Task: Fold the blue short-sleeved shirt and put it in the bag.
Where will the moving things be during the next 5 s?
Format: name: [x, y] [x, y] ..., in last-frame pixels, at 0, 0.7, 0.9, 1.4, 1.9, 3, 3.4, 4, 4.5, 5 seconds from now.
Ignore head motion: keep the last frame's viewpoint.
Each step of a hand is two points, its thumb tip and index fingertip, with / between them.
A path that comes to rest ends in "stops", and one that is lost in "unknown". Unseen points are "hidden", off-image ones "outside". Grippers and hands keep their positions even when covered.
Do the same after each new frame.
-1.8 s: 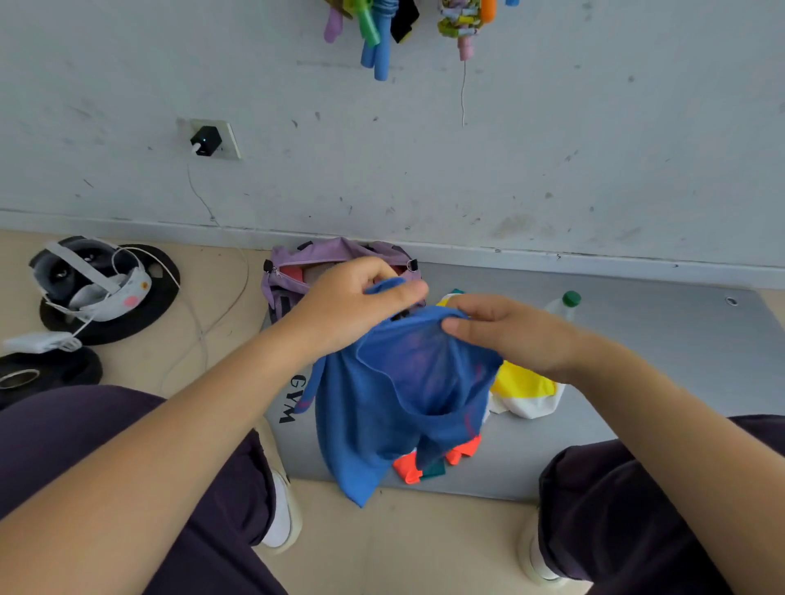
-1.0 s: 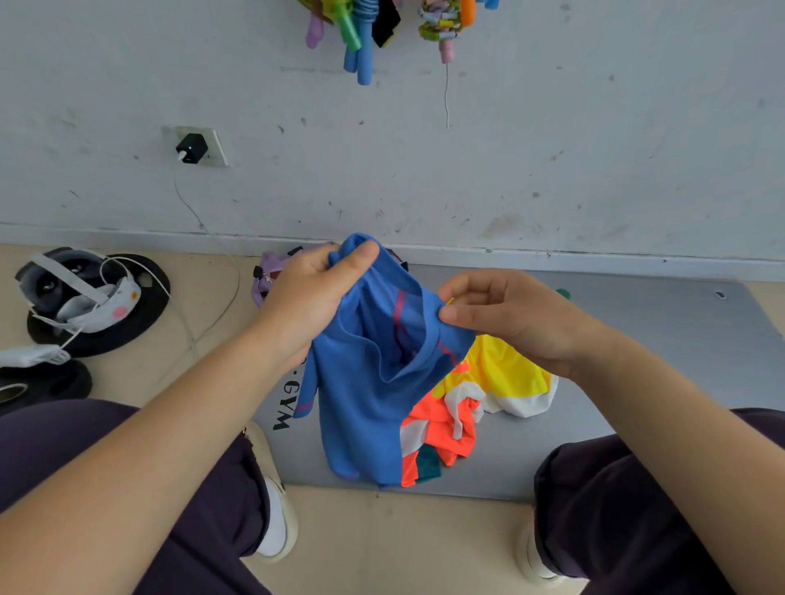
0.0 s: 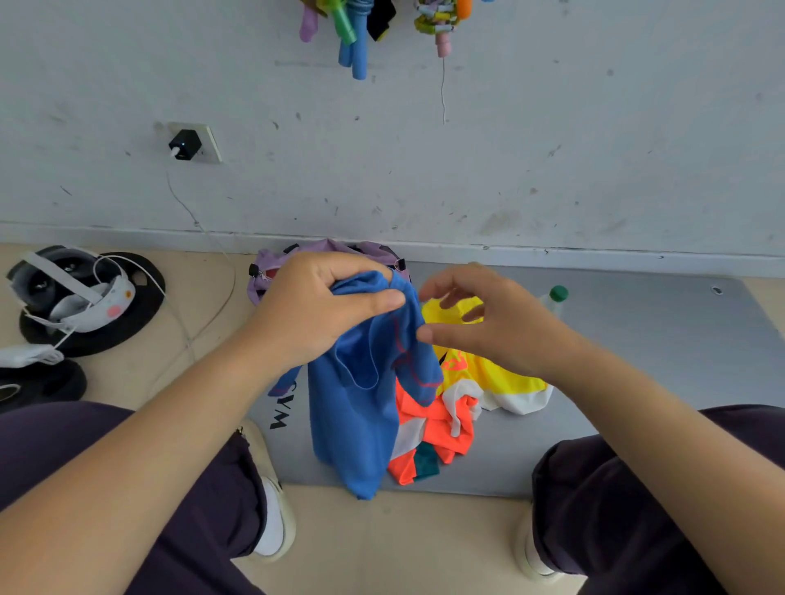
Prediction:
blue short-sleeved shirt: [362, 380] [365, 367] [361, 355] [377, 362] [382, 355] [363, 381] [367, 390] [406, 353] [429, 368] [427, 368]
left hand: [396, 298]/[386, 295] [398, 271]/[392, 263] [374, 261]/[378, 246] [377, 259]/[372, 252] [364, 260]/[353, 235] [403, 306]/[403, 288] [418, 301]/[414, 301] [317, 239]/[332, 260] [326, 279]/[331, 280] [308, 249]/[312, 253]
right hand: [418, 332]/[420, 301] [407, 318]/[413, 310] [424, 304]/[414, 310] [436, 299]/[432, 301] [456, 279]/[463, 300] [411, 324]/[423, 319] [394, 342]/[402, 336] [499, 245]/[505, 266] [517, 245]/[531, 267] [516, 288]/[523, 293]

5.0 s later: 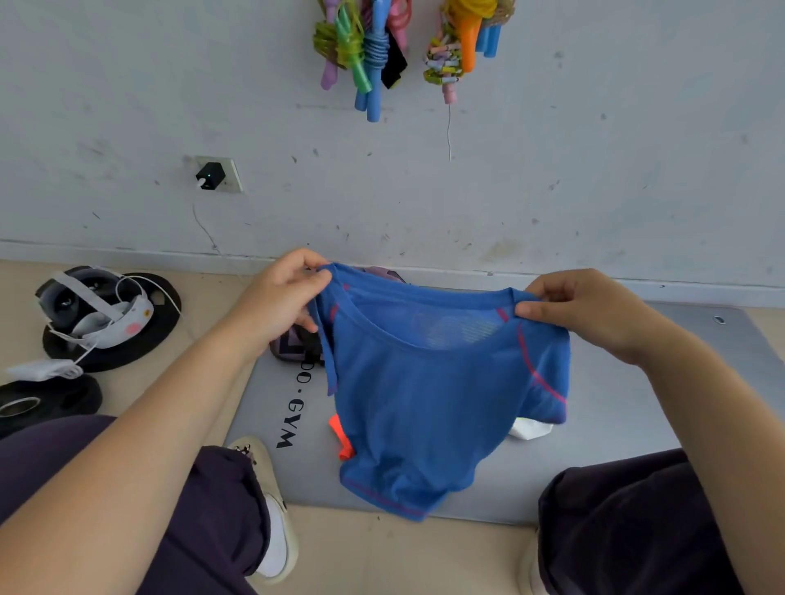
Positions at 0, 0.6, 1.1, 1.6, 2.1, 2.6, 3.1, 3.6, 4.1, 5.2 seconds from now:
blue short-sleeved shirt: [432, 386] [430, 384] [439, 387] [430, 386] [418, 389] [422, 360] [417, 373] [429, 328] [459, 380] [417, 455]
left hand: [324, 274]/[328, 278] [333, 294]/[343, 292] [324, 301]/[328, 304] [320, 274]/[321, 280] [351, 305]/[317, 320] [334, 264]/[322, 291] [354, 308]/[346, 327] [329, 197]/[282, 217] [273, 170]/[218, 197] [359, 372]/[358, 374]
right hand: [514, 313]/[521, 318] [532, 288]/[536, 296] [529, 283]/[545, 292] [536, 282]/[556, 300] [527, 287]/[570, 312] [549, 252]/[541, 281] [525, 299]/[514, 319] [587, 179]/[570, 199] [663, 184]/[617, 206] [470, 370]/[483, 381]

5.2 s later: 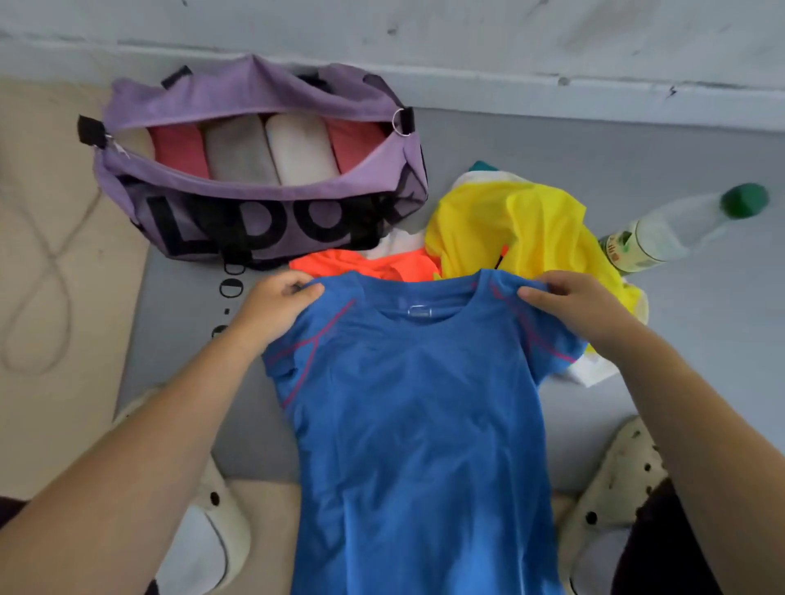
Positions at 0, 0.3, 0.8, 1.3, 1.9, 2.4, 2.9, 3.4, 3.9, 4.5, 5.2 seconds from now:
blue short-sleeved shirt: [420, 436] [423, 417] [425, 431] [424, 438] [411, 421] [411, 430] [417, 428] [416, 415] [436, 271] [402, 381] [397, 391]
left hand: [321, 288]/[318, 294] [307, 259]/[296, 235] [316, 370]/[309, 394] [289, 383]/[293, 392] [232, 361]/[241, 363] [255, 384]/[256, 358] [216, 332]/[210, 344] [163, 281]/[158, 287] [193, 307]/[183, 349] [274, 479]/[264, 474] [320, 350]/[312, 336]
right hand: [518, 290]/[537, 309] [532, 239]/[539, 223] [514, 373]/[525, 391] [539, 382]/[520, 374] [575, 365]/[586, 371] [576, 389]/[576, 367] [640, 327]/[640, 333] [644, 297]/[638, 307] [720, 292]/[719, 337] [537, 467]/[553, 481] [474, 352]/[482, 338]

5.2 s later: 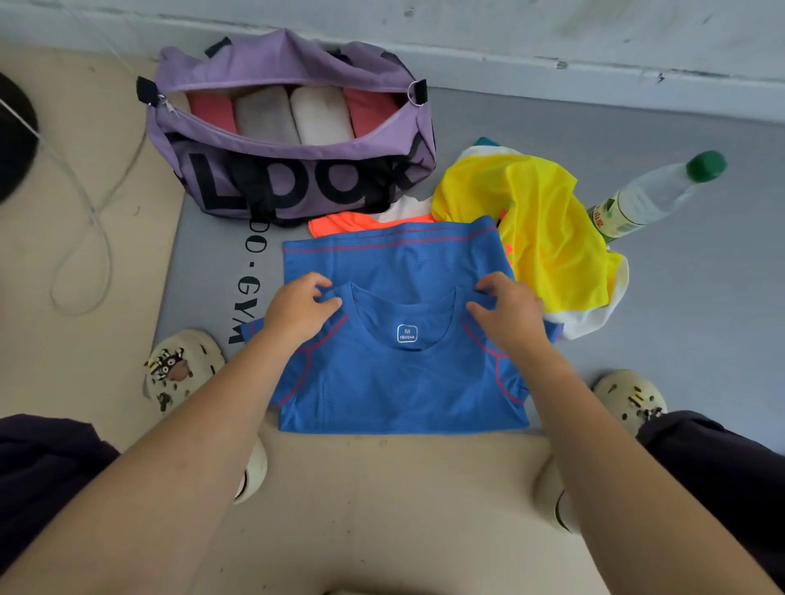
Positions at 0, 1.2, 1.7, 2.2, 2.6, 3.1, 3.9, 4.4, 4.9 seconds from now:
blue short-sleeved shirt: [402, 334] [398, 319] [398, 319] [398, 318] [396, 321] [398, 306] stops
left hand: [335, 297]/[328, 286] [292, 256]/[288, 263] [335, 250]/[319, 252] [332, 249]/[322, 243] [333, 253]/[318, 254] [319, 238]/[308, 233] [453, 359]/[438, 300] [457, 364]/[440, 299] [453, 340]/[440, 299]
right hand: [470, 300]/[478, 290] [484, 229]/[487, 231] [444, 227]/[476, 245] [450, 225]/[458, 218] [457, 245]/[473, 233] [460, 218]/[481, 215] [495, 374]/[503, 382] [506, 390]/[530, 389] [503, 285]/[516, 288]

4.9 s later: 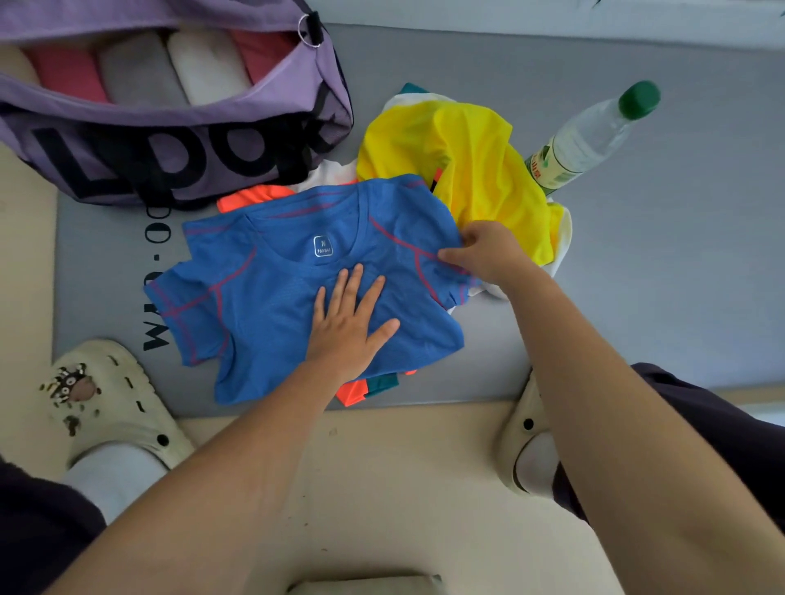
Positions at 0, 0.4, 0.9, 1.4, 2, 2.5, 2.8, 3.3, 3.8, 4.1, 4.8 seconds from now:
blue short-sleeved shirt: [325, 285] [327, 287] [327, 286] [329, 287] [334, 285] [321, 285] [318, 285] [315, 287] [258, 311] hidden hidden
left hand: [393, 318]/[376, 273] [393, 319]/[376, 273] [394, 321]/[376, 273] [396, 323]/[376, 274] [398, 328]/[382, 274] [215, 391]/[214, 396] [227, 388]/[226, 390] [212, 391]/[199, 396] [184, 275]/[179, 276] unknown
right hand: [441, 252]/[456, 254] [440, 238]/[463, 243] [493, 265]/[510, 264] [455, 345]/[458, 349] [452, 347]/[456, 351] [331, 339]/[354, 340] [332, 336]/[356, 337] [334, 334]/[359, 336] [307, 275]/[329, 274] unknown

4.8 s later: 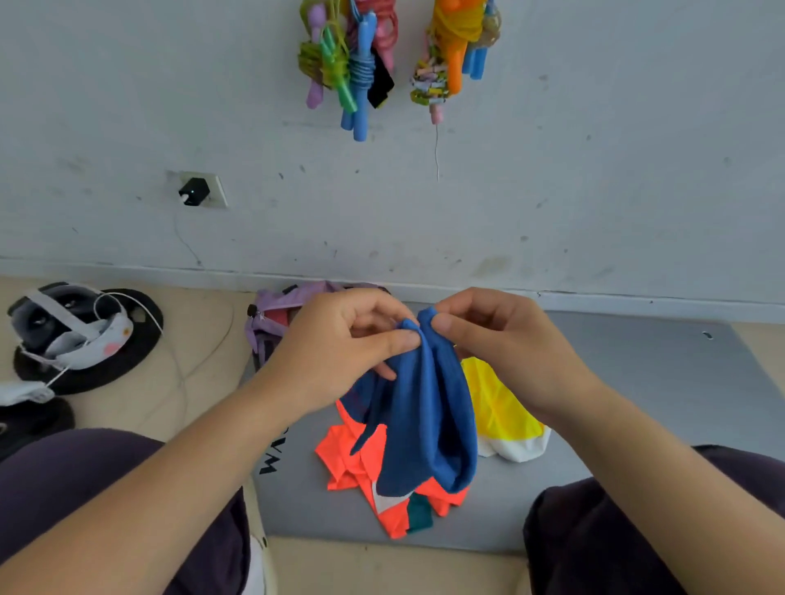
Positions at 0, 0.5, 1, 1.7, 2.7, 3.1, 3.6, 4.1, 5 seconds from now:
blue short-sleeved shirt: [423, 411] [407, 416] [402, 409] [377, 380] [405, 382] [408, 340] [400, 400] [399, 379] [392, 443]
left hand: [412, 338]/[412, 327] [419, 345]/[403, 333] [409, 334]/[404, 325] [357, 291]/[354, 275] [343, 305]/[345, 301] [340, 306]/[342, 310] [342, 300]/[341, 303] [360, 423]/[354, 414] [351, 431]/[342, 441]
right hand: [433, 322]/[429, 326] [424, 337]/[414, 336] [417, 345]/[426, 334] [434, 357]/[441, 356] [491, 310]/[485, 311] [492, 292]/[493, 299] [464, 291]/[465, 298] [445, 413]/[447, 412] [389, 448]/[398, 429]

